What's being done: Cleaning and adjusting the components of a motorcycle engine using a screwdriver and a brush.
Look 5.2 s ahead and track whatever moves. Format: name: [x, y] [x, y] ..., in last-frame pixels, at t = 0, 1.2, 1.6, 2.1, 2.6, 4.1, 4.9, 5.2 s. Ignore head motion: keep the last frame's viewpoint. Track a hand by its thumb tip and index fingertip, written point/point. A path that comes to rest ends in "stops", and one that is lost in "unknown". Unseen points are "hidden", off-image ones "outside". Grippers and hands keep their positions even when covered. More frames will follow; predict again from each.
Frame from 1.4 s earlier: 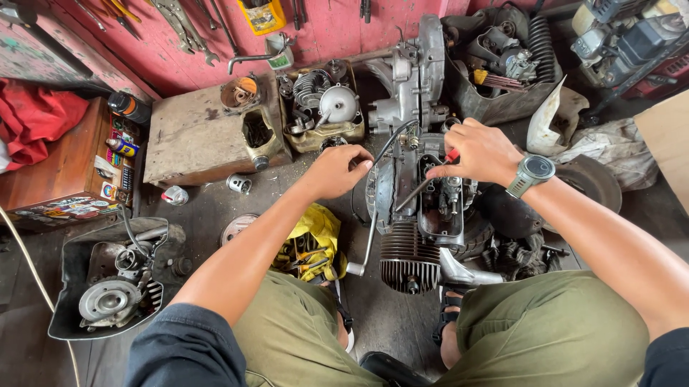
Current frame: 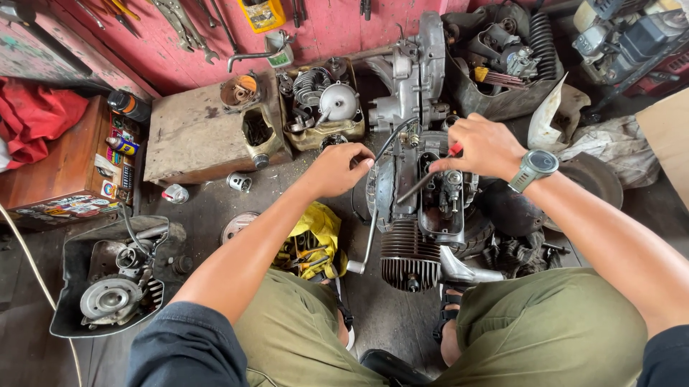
red-handled screwdriver: [455, 148] [453, 152] [450, 156] [458, 146] [454, 154] [444, 162] stops
short dark rubber hose: [415, 188] [412, 192] [411, 197] [414, 184] [414, 195] [408, 207] stops
right hand: [430, 168]/[458, 151] [429, 171]/[456, 153] [427, 173]/[454, 156] [430, 165]/[460, 148] [430, 173]/[457, 155] [421, 184]/[449, 159] stops

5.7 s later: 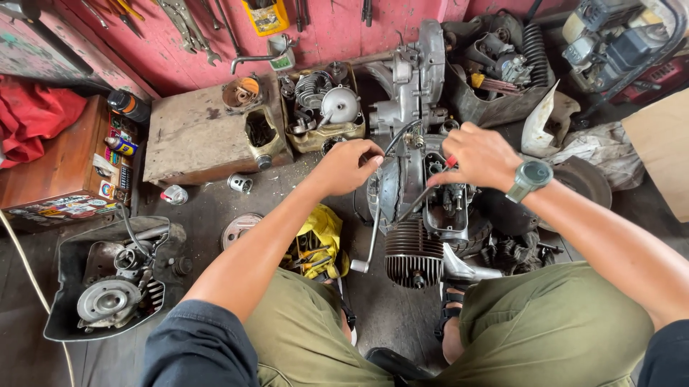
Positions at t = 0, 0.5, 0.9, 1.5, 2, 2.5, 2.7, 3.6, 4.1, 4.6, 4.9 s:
red-handled screwdriver: [451, 160] [447, 167] [455, 160] [449, 165] [454, 157] [444, 170] [453, 157] [443, 169] [450, 160] [441, 174] [443, 171]
short dark rubber hose: [415, 203] [413, 212] [418, 202] [416, 209] [417, 200] [413, 216] [416, 200] [411, 214] [414, 202] [413, 219] [413, 217]

